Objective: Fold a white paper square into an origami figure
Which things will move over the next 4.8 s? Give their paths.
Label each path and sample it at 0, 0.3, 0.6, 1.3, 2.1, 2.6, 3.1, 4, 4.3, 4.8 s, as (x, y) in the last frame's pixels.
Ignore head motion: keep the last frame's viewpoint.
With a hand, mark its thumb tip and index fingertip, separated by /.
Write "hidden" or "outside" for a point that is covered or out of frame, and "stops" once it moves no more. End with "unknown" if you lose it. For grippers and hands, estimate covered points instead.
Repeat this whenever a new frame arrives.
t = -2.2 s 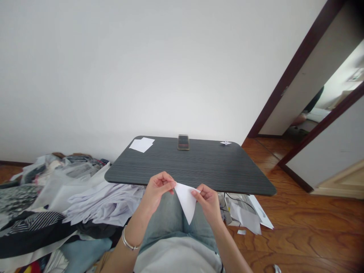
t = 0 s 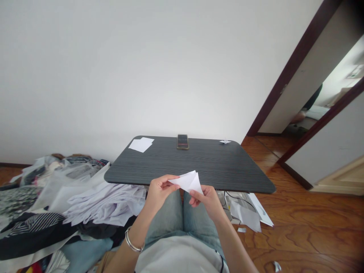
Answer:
white origami paper square: (189, 183) (189, 183) (184, 181) (182, 178) (178, 176) (181, 178) (183, 179) (186, 176) (187, 178) (188, 188)
left hand: (181, 186)/(179, 178) (180, 184)/(173, 187) (176, 178)/(170, 180) (186, 183)/(180, 179) (181, 180)/(176, 177) (183, 181)/(178, 178) (169, 175)/(164, 172) (173, 177)/(171, 181) (171, 175)/(169, 178) (175, 180)/(175, 180)
right hand: (189, 191)/(190, 198) (189, 190)/(189, 197) (191, 188)/(192, 196) (191, 189)/(193, 195) (191, 187)/(192, 194) (188, 188)/(190, 195) (189, 188)/(191, 196) (192, 187)/(194, 195) (193, 188)/(195, 196) (195, 188)/(193, 184)

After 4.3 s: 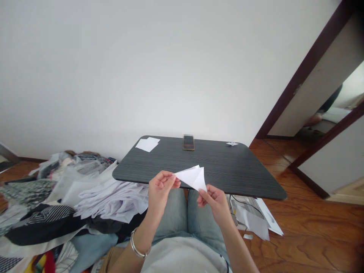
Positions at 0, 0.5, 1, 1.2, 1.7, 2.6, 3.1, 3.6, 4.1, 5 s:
white origami paper square: (193, 178) (194, 189) (191, 200) (191, 200) (191, 197) (189, 198) (188, 197) (191, 196) (192, 205) (192, 206)
left hand: (178, 175)/(176, 178) (182, 180)/(181, 180) (184, 180)/(182, 178) (183, 179)/(181, 175) (184, 179)/(180, 181) (186, 179)/(184, 185) (181, 176)/(184, 185) (192, 183)/(188, 183) (195, 190)/(198, 199) (198, 193)/(199, 200)
right hand: (200, 189)/(201, 197) (201, 189)/(199, 185) (197, 192)/(200, 200) (197, 191)/(201, 200) (198, 191)/(199, 199) (197, 192)/(199, 200) (195, 193)/(198, 201) (198, 191)/(200, 201) (204, 185)/(200, 185) (205, 186)/(204, 191)

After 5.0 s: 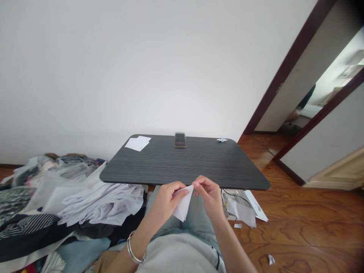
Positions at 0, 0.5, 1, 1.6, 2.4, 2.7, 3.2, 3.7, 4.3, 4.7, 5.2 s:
left hand: (188, 190)/(189, 197) (186, 188)/(188, 197) (188, 189)/(191, 198) (188, 189)/(188, 200) (186, 186)/(179, 201) (186, 187)/(180, 200) (187, 187)/(189, 190) (185, 186)/(186, 193) (185, 188)/(186, 195) stops

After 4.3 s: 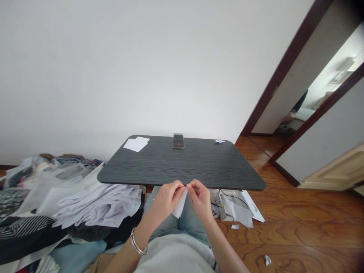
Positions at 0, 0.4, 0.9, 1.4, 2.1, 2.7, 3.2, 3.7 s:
white origami paper square: (180, 203) (180, 202) (183, 203) (185, 197) (195, 193) (190, 188) (183, 189) (182, 198)
left hand: (184, 188)/(184, 195) (184, 186)/(184, 194) (185, 188)/(184, 196) (181, 188)/(181, 196) (181, 191)/(180, 201) (179, 189)/(177, 182) (173, 180)/(174, 184) (176, 183)/(174, 188)
right hand: (188, 185)/(188, 192) (191, 183)/(189, 189) (192, 183)/(192, 190) (192, 181)/(191, 183) (204, 174)/(202, 182) (208, 176)/(209, 185) (194, 183)/(192, 185) (186, 188)/(185, 192)

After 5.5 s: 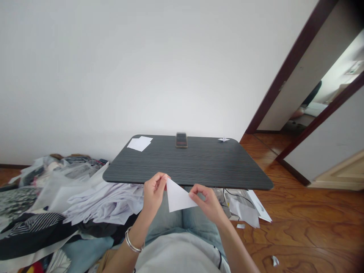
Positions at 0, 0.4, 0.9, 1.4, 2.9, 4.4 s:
white origami paper square: (178, 197) (174, 192) (172, 188) (184, 184) (190, 194) (185, 185)
left hand: (167, 175)/(170, 182) (161, 173)/(165, 178) (157, 172)/(160, 176) (164, 176)/(164, 171) (181, 190)/(180, 195) (168, 176)/(168, 180)
right hand: (190, 193)/(192, 200) (195, 192)/(197, 201) (201, 186)/(202, 195) (199, 180)/(197, 185) (203, 179)/(205, 187) (201, 176)/(203, 181)

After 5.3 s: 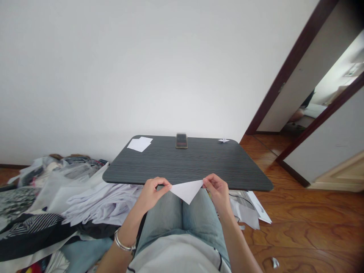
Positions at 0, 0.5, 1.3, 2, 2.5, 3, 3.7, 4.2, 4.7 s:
white origami paper square: (187, 190) (187, 185) (185, 185) (191, 189) (183, 186) (182, 181) (183, 179) (186, 186) (186, 185)
left hand: (171, 185)/(171, 190) (166, 176)/(166, 172) (175, 178)/(174, 178) (190, 206)/(187, 177) (177, 180)/(182, 182) (175, 178)/(179, 179) (177, 181)/(176, 179) (173, 185)/(177, 184) (176, 190)/(176, 184)
right hand: (203, 178)/(204, 184) (206, 177)/(207, 181) (198, 181)/(200, 171) (193, 183)/(191, 185) unknown

